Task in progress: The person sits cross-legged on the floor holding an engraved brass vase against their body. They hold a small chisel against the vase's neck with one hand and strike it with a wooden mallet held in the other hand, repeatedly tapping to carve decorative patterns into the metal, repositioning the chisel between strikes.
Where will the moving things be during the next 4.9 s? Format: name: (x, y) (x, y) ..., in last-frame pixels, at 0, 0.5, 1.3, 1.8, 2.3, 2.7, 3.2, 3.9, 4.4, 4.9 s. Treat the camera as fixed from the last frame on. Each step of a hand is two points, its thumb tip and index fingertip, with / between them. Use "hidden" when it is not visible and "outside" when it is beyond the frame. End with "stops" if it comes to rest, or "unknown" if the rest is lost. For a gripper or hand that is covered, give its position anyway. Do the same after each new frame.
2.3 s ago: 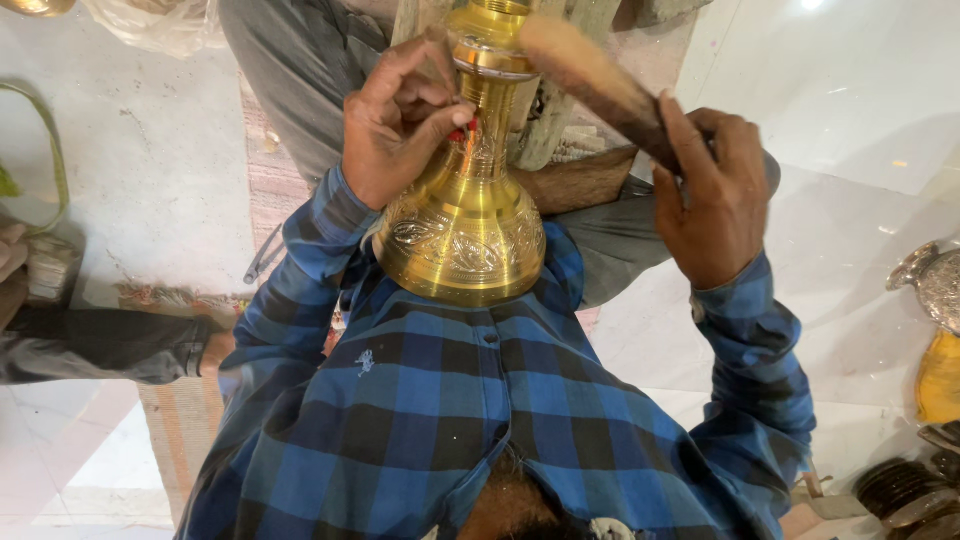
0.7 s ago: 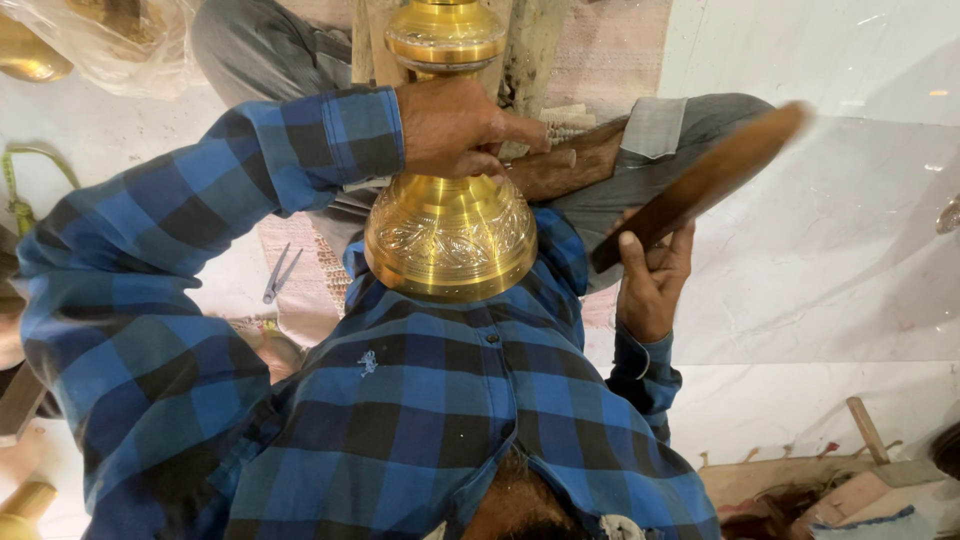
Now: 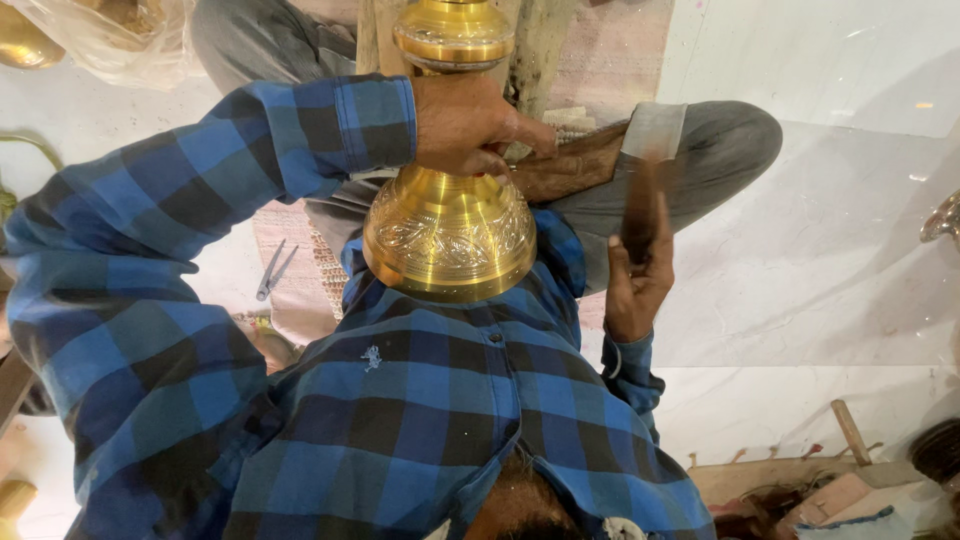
wooden mallet: (642, 207) (685, 202) (609, 200) (610, 205) (593, 173) (567, 138) (697, 74) (720, 73) (613, 106) (605, 66)
small metal chisel: (518, 154) (527, 163) (526, 162) (525, 162) (531, 113) (500, 137) (506, 133) (514, 135) (486, 101) (414, 89)
left hand: (501, 172)/(558, 147) (506, 179)/(561, 150) (503, 177)/(561, 153) (508, 173)/(567, 154) (511, 146)/(545, 87) (489, 163)/(515, 107) (491, 159)/(518, 100) (492, 153)/(532, 99) (490, 132)/(511, 61) (428, 110)/(392, 45)
right hand: (615, 237)/(655, 197) (613, 240)/(662, 202) (608, 245)/(650, 206) (602, 240)/(647, 207) (579, 234)/(608, 185) (592, 194)/(606, 139) (663, 163)/(686, 97) (655, 165)/(687, 104) (648, 172)/(661, 112) (628, 139)/(647, 72)

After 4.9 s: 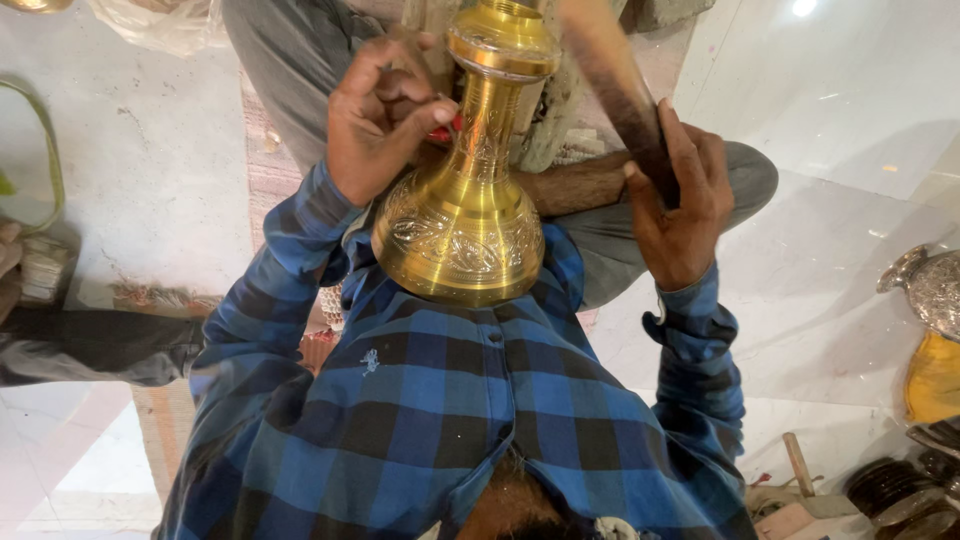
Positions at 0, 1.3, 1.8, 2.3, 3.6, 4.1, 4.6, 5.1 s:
wooden mallet: (622, 93) (608, 80) (609, 86) (626, 84) (573, 98) (640, 68) (578, 71) (580, 76)
small metal chisel: (435, 90) (527, 88) (534, 71) (539, 73) (468, 72) (466, 67) (450, 101) (465, 93)
engraved brass vase: (471, 177) (463, 176) (455, 176) (452, 173) (455, 176) stops
left hand: (445, 112)/(419, 43) (507, 111)/(541, 60) (505, 96)/(539, 40) (501, 83)/(539, 40) (474, 91)/(475, 33) (467, 88)/(470, 23) (468, 97)/(462, 65) (472, 96)/(471, 61)
right hand: (635, 166)/(663, 105) (613, 152)/(646, 89) (617, 148)/(641, 81) (646, 149)/(683, 92) (604, 172)/(619, 113) (680, 132)/(676, 69) (697, 111)/(655, 56) (676, 135)/(660, 82)

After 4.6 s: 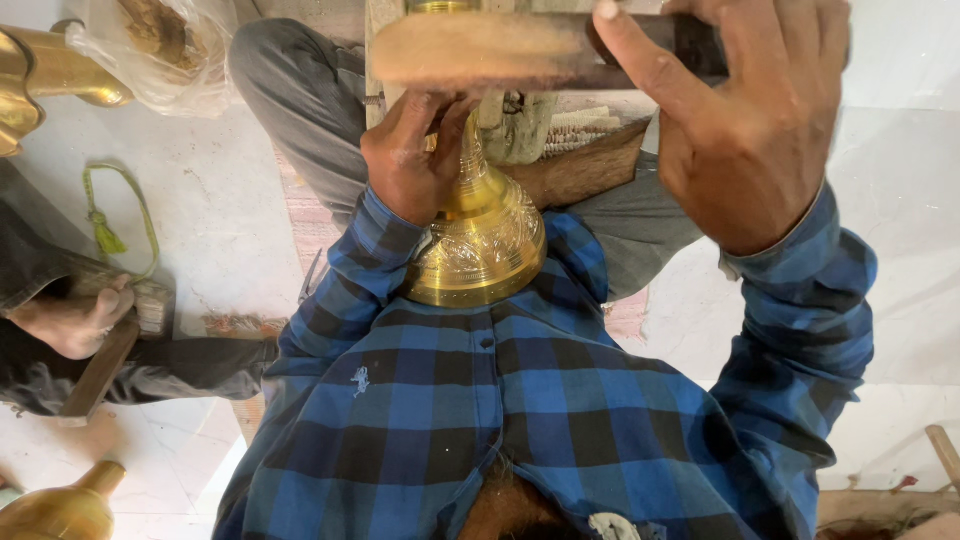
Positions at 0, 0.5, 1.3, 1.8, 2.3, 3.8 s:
wooden mallet: (547, 51) (564, 55) (634, 26) (577, 17) (580, 38) (619, 32)
small metal chisel: (447, 108) (460, 97) (477, 69) (480, 72) (485, 80) (469, 90)
left hand: (466, 100)/(450, 71) (469, 98)/(458, 65) (461, 96)/(473, 33) (472, 102)/(477, 29) (468, 98)/(477, 44) (468, 111)/(461, 56)
right hand: (693, 63)/(620, 15) (687, 93)/(645, 40) (650, 58)/outside (665, 58)/outside (676, 92)/(652, 29) (707, 70)/(689, 2)

